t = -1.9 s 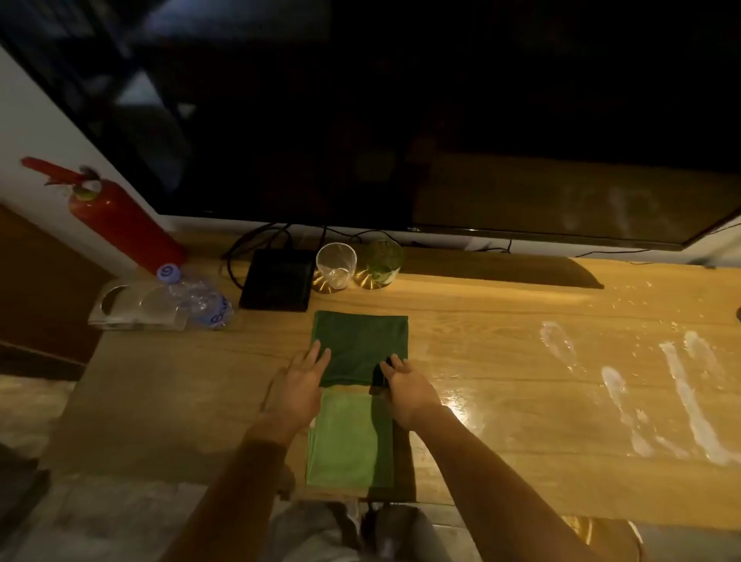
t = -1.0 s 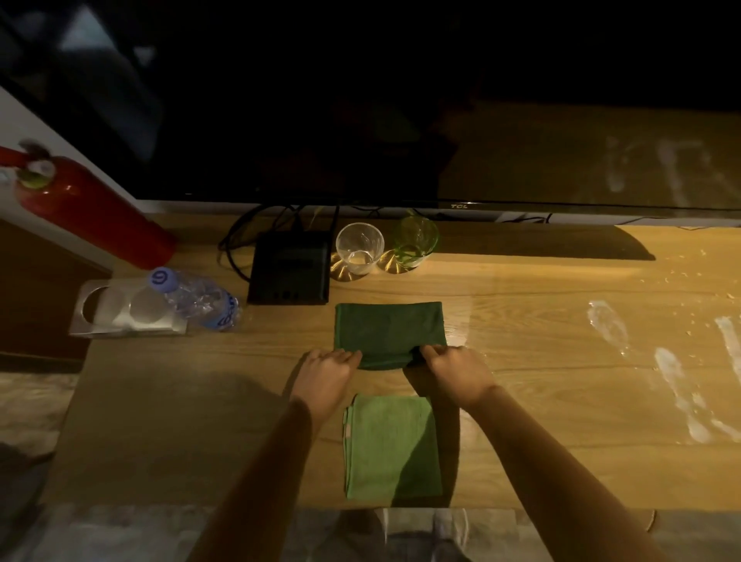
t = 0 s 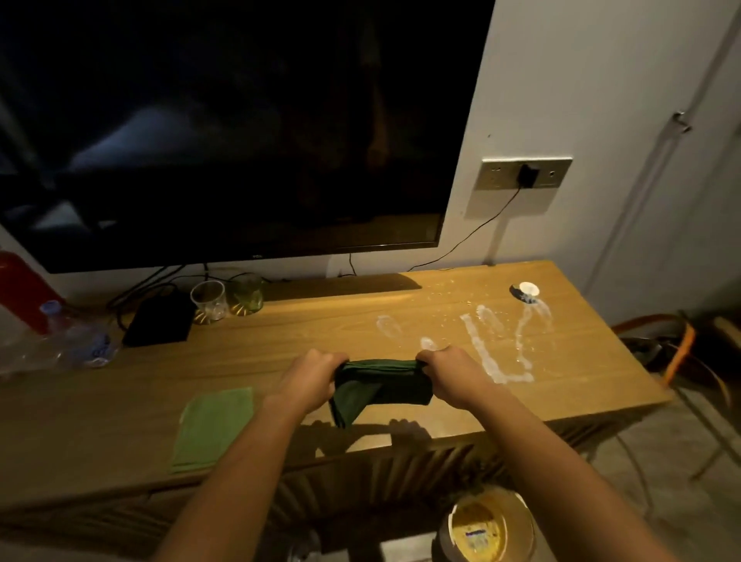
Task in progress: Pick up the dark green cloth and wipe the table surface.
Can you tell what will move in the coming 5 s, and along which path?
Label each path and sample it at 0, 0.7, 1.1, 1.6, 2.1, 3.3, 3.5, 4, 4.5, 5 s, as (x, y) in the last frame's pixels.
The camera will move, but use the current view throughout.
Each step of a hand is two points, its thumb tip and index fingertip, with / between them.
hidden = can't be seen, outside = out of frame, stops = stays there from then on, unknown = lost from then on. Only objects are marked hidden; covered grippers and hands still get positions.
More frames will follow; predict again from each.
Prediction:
dark green cloth: (380, 382) (413, 289) (389, 275) (385, 284) (386, 306) (442, 378) (450, 385) (480, 404) (501, 409) (494, 397)
left hand: (341, 380)/(352, 366) (381, 280)/(386, 269) (366, 288)/(367, 278) (374, 288)/(370, 277) (372, 311)/(369, 297) (431, 392)/(419, 369) (438, 400)/(427, 376) (467, 419)/(457, 393) (491, 453)/(485, 415) (491, 441)/(479, 394)
right hand: (425, 370)/(416, 362) (443, 290)/(438, 276) (412, 283)/(410, 279) (395, 286)/(392, 273) (401, 304)/(392, 291) (461, 377)/(442, 360) (470, 384)/(451, 368) (499, 407)/(481, 388) (541, 452)/(512, 408) (538, 432)/(509, 396)

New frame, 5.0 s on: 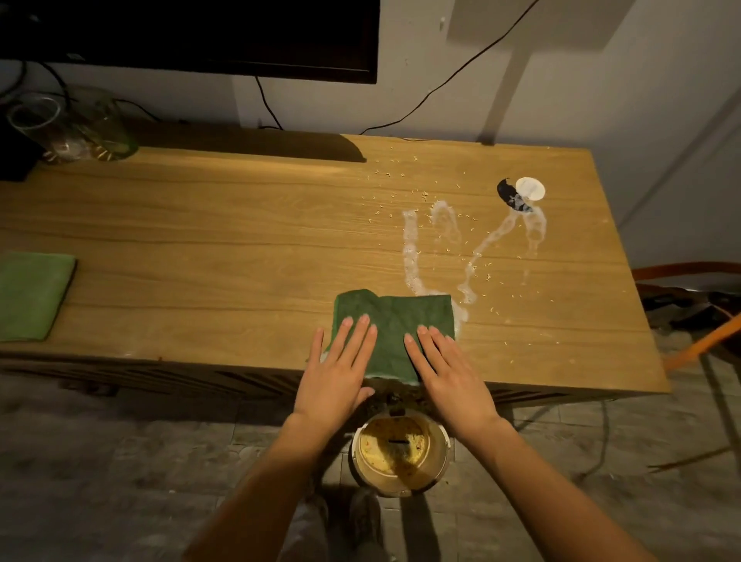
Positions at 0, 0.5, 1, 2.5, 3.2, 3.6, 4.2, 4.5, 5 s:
dark green cloth: (393, 334) (390, 348) (386, 229) (393, 157) (415, 230) (417, 275) (427, 350) (437, 392) (432, 409)
left hand: (372, 386)/(369, 325) (324, 385)/(357, 353) (329, 211)/(351, 204) (360, 156)/(366, 151) (376, 233)/(382, 223) (379, 282)/(385, 264) (387, 365)/(398, 334) (390, 410)/(398, 385) (384, 414)/(396, 389)
right hand: (442, 390)/(415, 337) (440, 396)/(416, 369) (444, 220)/(434, 227) (428, 167)/(415, 151) (456, 244)/(437, 218) (466, 291)/(444, 261) (478, 366)/(454, 335) (481, 405)/(457, 374) (486, 415)/(460, 394)

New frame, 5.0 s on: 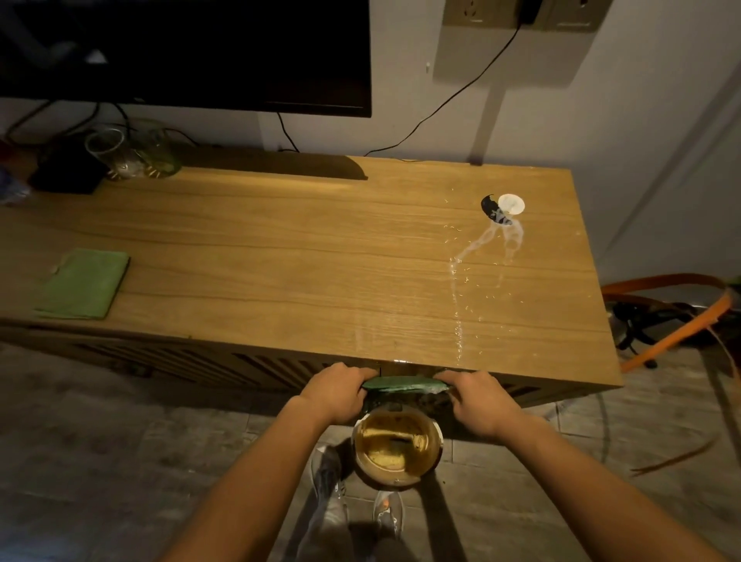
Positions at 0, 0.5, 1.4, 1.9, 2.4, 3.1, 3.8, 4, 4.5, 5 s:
dark green cloth: (405, 386) (393, 307) (468, 166) (465, 167) (461, 182) (457, 210) (449, 271) (443, 292) (434, 340) (421, 388)
left hand: (365, 387)/(378, 369) (350, 293)/(364, 279) (430, 157)/(440, 150) (434, 157)/(440, 154) (439, 183)/(440, 171) (431, 213)/(437, 196) (419, 269)/(430, 249) (412, 290)/(425, 270) (399, 340)/(411, 316) (378, 395)/(387, 368)
right hand: (450, 392)/(431, 376) (438, 301)/(421, 290) (508, 151)/(494, 156) (496, 150)/(485, 155) (492, 179)/(476, 171) (494, 215)/(476, 200) (486, 281)/(473, 259) (482, 306)/(470, 280) (473, 354)/(459, 324) (468, 391)/(450, 371)

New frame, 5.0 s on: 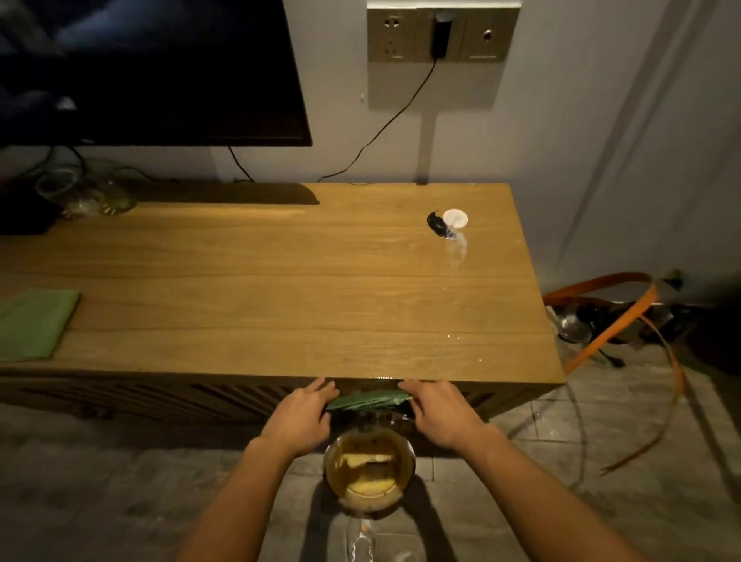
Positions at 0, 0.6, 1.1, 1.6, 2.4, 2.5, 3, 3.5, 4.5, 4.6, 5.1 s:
dark green cloth: (369, 402) (394, 319) (452, 216) (488, 149) (466, 191) (464, 195) (457, 225) (450, 272) (386, 422) (379, 458) (419, 380)
left hand: (328, 412)/(338, 385) (342, 310)/(358, 306) (412, 211)/(421, 207) (450, 149)/(457, 140) (436, 197)/(443, 189) (435, 200)/(441, 193) (424, 231)/(431, 219) (412, 279)/(424, 264) (341, 428)/(354, 404) (341, 438)/(352, 417) (373, 371)/(386, 357)
right hand: (413, 400)/(398, 382) (444, 312)/(427, 309) (496, 200)/(480, 204) (523, 137)/(509, 141) (495, 200)/(484, 195) (495, 206)/(484, 200) (490, 241)/(478, 232) (482, 297)/(473, 281) (434, 446)/(418, 430) (425, 455)/(413, 444) (469, 382)/(452, 376)

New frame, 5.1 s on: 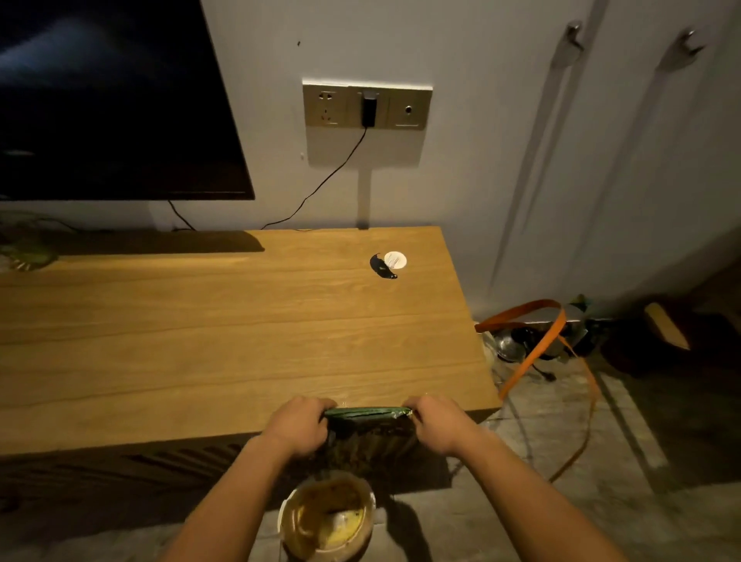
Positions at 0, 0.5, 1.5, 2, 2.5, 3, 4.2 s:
dark green cloth: (369, 422) (398, 353) (397, 368) (430, 285) (433, 222) (422, 230) (437, 297)
left hand: (324, 418)/(337, 402) (357, 354)/(375, 333) (369, 368)/(375, 358) (393, 280)/(402, 269) (408, 225)/(411, 215) (401, 232)/(405, 222) (412, 297)/(414, 291)
right hand: (415, 418)/(400, 414) (431, 351)/(416, 337) (426, 385)/(417, 364) (450, 291)/(445, 280) (452, 215)/(447, 208) (439, 237)/(435, 227) (458, 306)/(453, 298)

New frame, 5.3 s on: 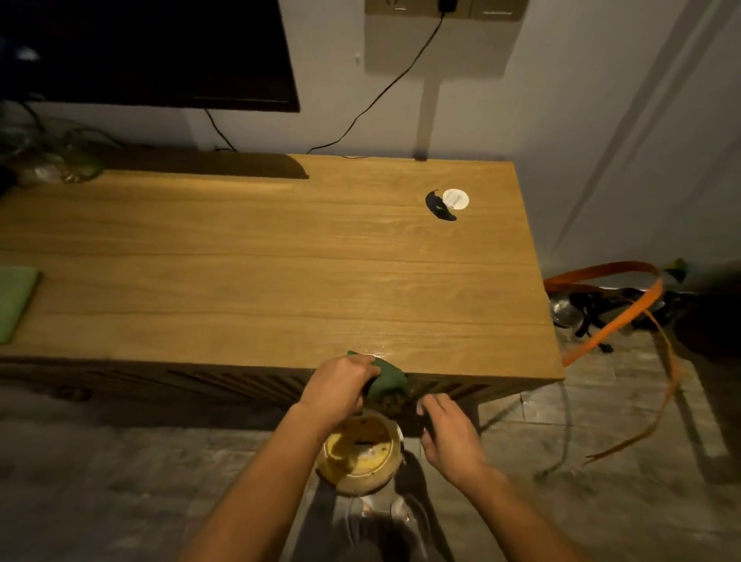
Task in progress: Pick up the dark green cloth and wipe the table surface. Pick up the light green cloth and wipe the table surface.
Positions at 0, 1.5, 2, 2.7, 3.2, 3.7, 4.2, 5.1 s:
dark green cloth: (387, 381) (52, 308) outside outside (18, 206) (28, 217) stops
light green cloth: (14, 300) (14, 300) (14, 300) (14, 300) (14, 300) (14, 300) (3, 312) (18, 378)
left hand: (360, 385)/(381, 362) outside outside outside outside outside outside outside
right hand: (422, 436)/(416, 417) (54, 347)/(78, 302) outside outside (29, 204)/(22, 189) (27, 234)/(49, 218) outside/(18, 292) outside/(1, 375)

